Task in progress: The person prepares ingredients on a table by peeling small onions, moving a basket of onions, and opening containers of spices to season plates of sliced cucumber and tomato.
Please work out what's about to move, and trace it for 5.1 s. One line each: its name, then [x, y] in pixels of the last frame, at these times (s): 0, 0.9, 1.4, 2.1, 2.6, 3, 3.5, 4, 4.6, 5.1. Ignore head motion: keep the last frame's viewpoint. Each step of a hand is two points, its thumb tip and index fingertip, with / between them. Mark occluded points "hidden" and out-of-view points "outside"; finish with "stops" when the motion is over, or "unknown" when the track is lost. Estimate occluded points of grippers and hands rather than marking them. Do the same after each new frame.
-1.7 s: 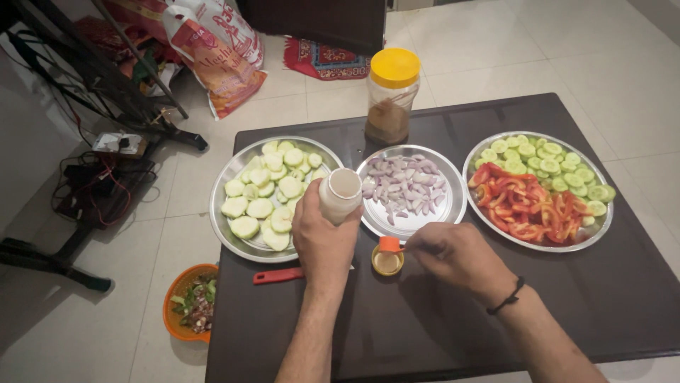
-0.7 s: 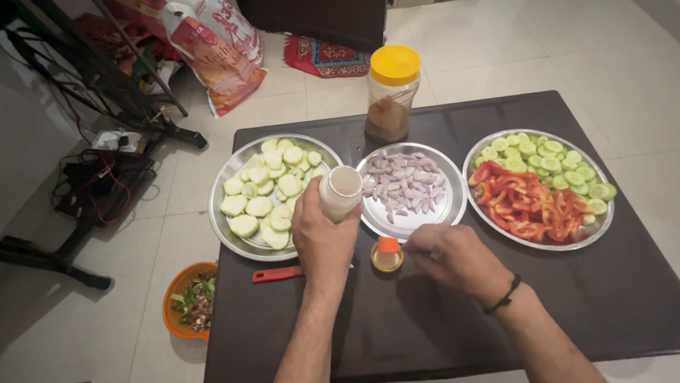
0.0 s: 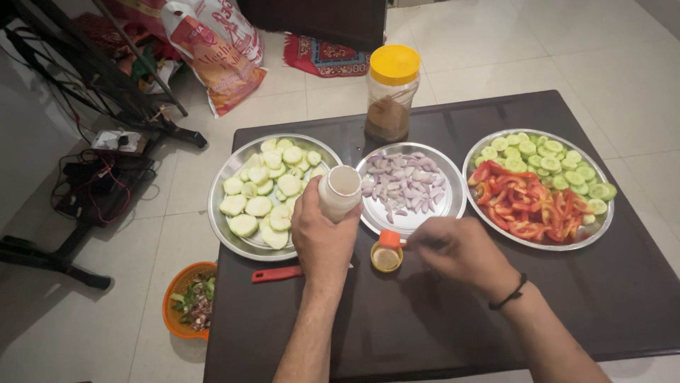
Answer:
small white salt bottle: [339, 196] [359, 199] [362, 198] [338, 197] [338, 198] [339, 200] [323, 198] [349, 223] [362, 236] [358, 216]
small yellow bottle cap: [387, 257] [387, 257] [387, 257] [388, 258] [389, 258] [386, 260] [386, 264] [410, 238] [413, 223] [422, 183]
small orange measuring spoon: [391, 239] [397, 184] [366, 197] [346, 193] [346, 194] [347, 195] [348, 205] [348, 214] [355, 228] [355, 217]
left hand: [360, 205]/[320, 177] [368, 211]/[339, 178] [372, 211]/[342, 179] [361, 210]/[326, 179] [362, 209]/[325, 179] [360, 210]/[326, 180] [348, 211]/[308, 182] [364, 234]/[341, 202] [368, 234]/[348, 184] [426, 199]/[416, 163]
right hand: [417, 250]/[410, 243] [434, 191]/[430, 186] [403, 212]/[401, 199] [386, 257]/[391, 262] [401, 247]/[401, 241] [401, 248]/[405, 246] [399, 248]/[402, 248] [426, 230]/[428, 226] [430, 217]/[434, 215] [441, 176]/[435, 182]

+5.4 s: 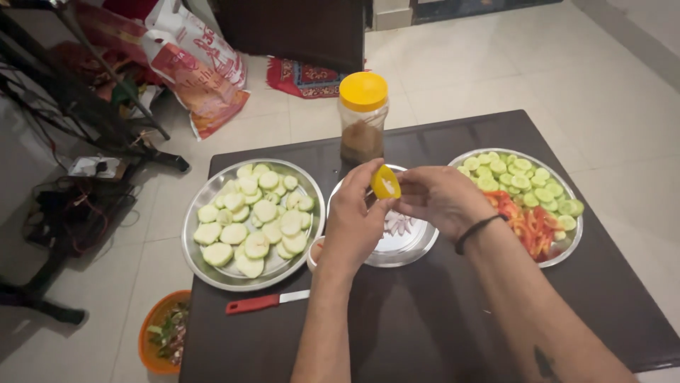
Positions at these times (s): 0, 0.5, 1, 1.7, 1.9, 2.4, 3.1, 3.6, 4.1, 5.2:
small yellow bottle cap: [386, 183] [408, 182] [374, 168] [336, 179] [329, 178] [331, 177] [343, 178] [340, 177] [352, 173] [541, 157]
left hand: [391, 198]/[381, 160] [391, 206]/[409, 160] [384, 183]/[368, 145] [354, 190]/[327, 159] [345, 189]/[320, 159] [348, 187]/[324, 159] [360, 192]/[330, 160] [359, 188]/[328, 158] [369, 184]/[338, 153] [511, 179]/[544, 136]
right hand: [412, 171]/[398, 176] [407, 162]/[395, 168] [404, 168]/[394, 170] [396, 166]/[391, 166] [404, 165]/[406, 163] [397, 173]/[396, 177] [415, 171]/[412, 172] [406, 160]/[401, 163] [397, 168]/[388, 162] [526, 149]/[513, 152]

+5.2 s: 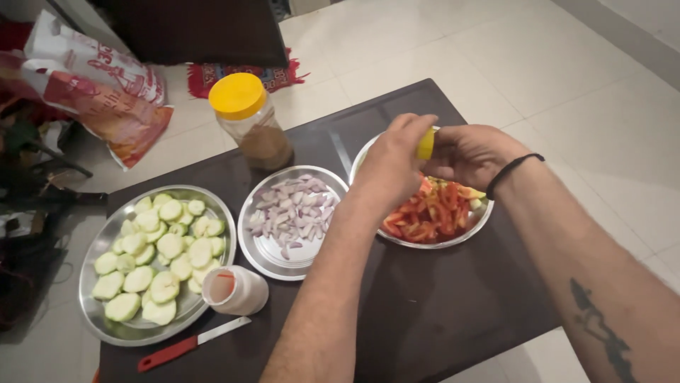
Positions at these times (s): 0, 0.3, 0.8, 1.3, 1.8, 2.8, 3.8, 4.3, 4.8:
small yellow bottle cap: [426, 144] [449, 148] [430, 141] [383, 204] [362, 205] [353, 192] [358, 187] [366, 185] [443, 141]
left hand: [413, 167]/[433, 119] [426, 171]/[462, 125] [432, 163]/[427, 120] [401, 218]/[372, 183] [380, 219]/[353, 189] [372, 203]/[344, 174] [375, 201]/[348, 168] [381, 198]/[356, 171] [429, 159]/[448, 113]
right hand: [431, 131]/[420, 136] [445, 129]/[432, 136] [441, 137]/[435, 139] [440, 130]/[442, 132] [461, 135]/[456, 132] [454, 155]/[452, 154] [446, 116]/[445, 118] [433, 139]/[434, 138] [442, 126]/[426, 135]

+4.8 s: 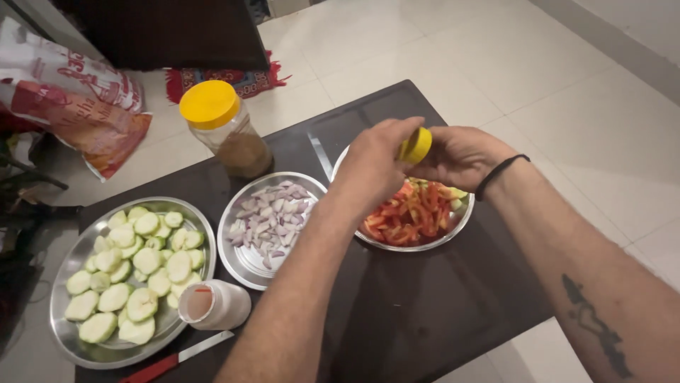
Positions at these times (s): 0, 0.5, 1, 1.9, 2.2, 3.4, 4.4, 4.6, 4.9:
small yellow bottle cap: [416, 146] [430, 125] [426, 148] [348, 176] [331, 203] [330, 192] [331, 195] stops
left hand: [404, 164]/[419, 118] [422, 149]/[430, 104] [410, 165]/[428, 119] [353, 187]/[349, 166] [335, 216]/[328, 194] [335, 204]/[324, 181] [339, 206]/[326, 185] [339, 205]/[328, 186] [332, 203]/[334, 188]
right hand: [417, 130]/[402, 139] [429, 122]/[416, 126] [423, 131]/[409, 137] [419, 143]/[418, 143] [415, 119]/[405, 118] [432, 134]/[424, 127] [402, 183]/[399, 181] [400, 135]/[385, 131] [421, 147]/[408, 137]

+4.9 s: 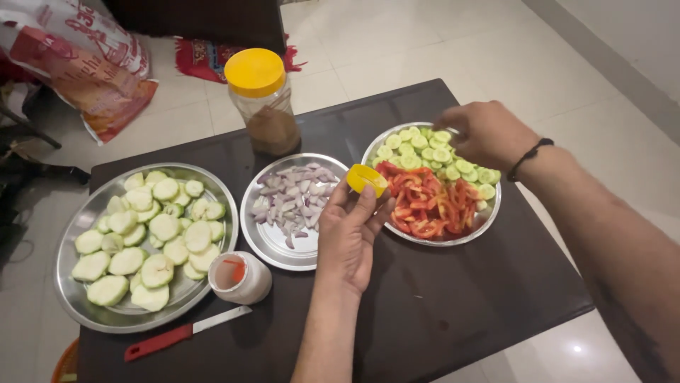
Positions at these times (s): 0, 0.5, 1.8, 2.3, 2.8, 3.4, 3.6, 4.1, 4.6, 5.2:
small yellow bottle cap: [367, 181] [409, 150] [356, 191] [359, 183] [309, 159] [13, 221] outside [198, 166] [297, 162] [380, 168]
left hand: [369, 186]/[369, 171] [421, 170]/[399, 135] [333, 193]/[360, 187] [343, 184]/[358, 178] [309, 161]/[300, 136] outside/[9, 214] outside [182, 172]/[193, 141] [307, 170]/[285, 149] [387, 173]/[375, 153]
right hand: [455, 141]/[442, 130] [430, 141]/[415, 147] [464, 139]/[455, 135] [443, 140]/[439, 117] [361, 129]/[355, 131] [88, 182]/[104, 167] [89, 136]/[60, 98] [294, 169]/[297, 155] [346, 165]/[346, 153] [457, 152]/[459, 133]

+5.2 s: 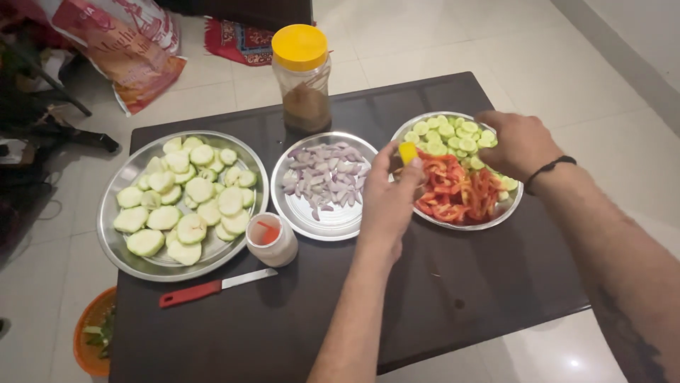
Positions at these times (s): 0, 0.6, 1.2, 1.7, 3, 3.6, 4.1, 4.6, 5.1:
small white salt bottle: [272, 239] [272, 239] [268, 240] [265, 232] [271, 198] [325, 141] [362, 104] [337, 119] [337, 119]
small yellow bottle cap: [408, 154] [357, 164] [282, 204] [271, 216] [294, 177] [357, 106] [377, 81] hidden hidden
large spice jar with yellow lid: [303, 80] [303, 80] [303, 80] [303, 80] [303, 80] [303, 80] [303, 80] [306, 86] [235, 98]
left hand: [416, 159]/[403, 141] [330, 152]/[359, 153] [287, 257]/[256, 214] [287, 243]/[261, 196] [301, 207]/[263, 167] [338, 183]/[255, 144] [287, 164]/[267, 147] [284, 172]/[265, 149] [296, 169]/[176, 125]
right hand: [478, 149]/[481, 132] [357, 190]/[339, 143] [281, 225]/[271, 186] [275, 233]/[252, 205] [282, 170]/[306, 162] [345, 119]/[360, 92] [371, 89]/[381, 71] [296, 86]/[317, 28] [234, 84]/[262, 13]

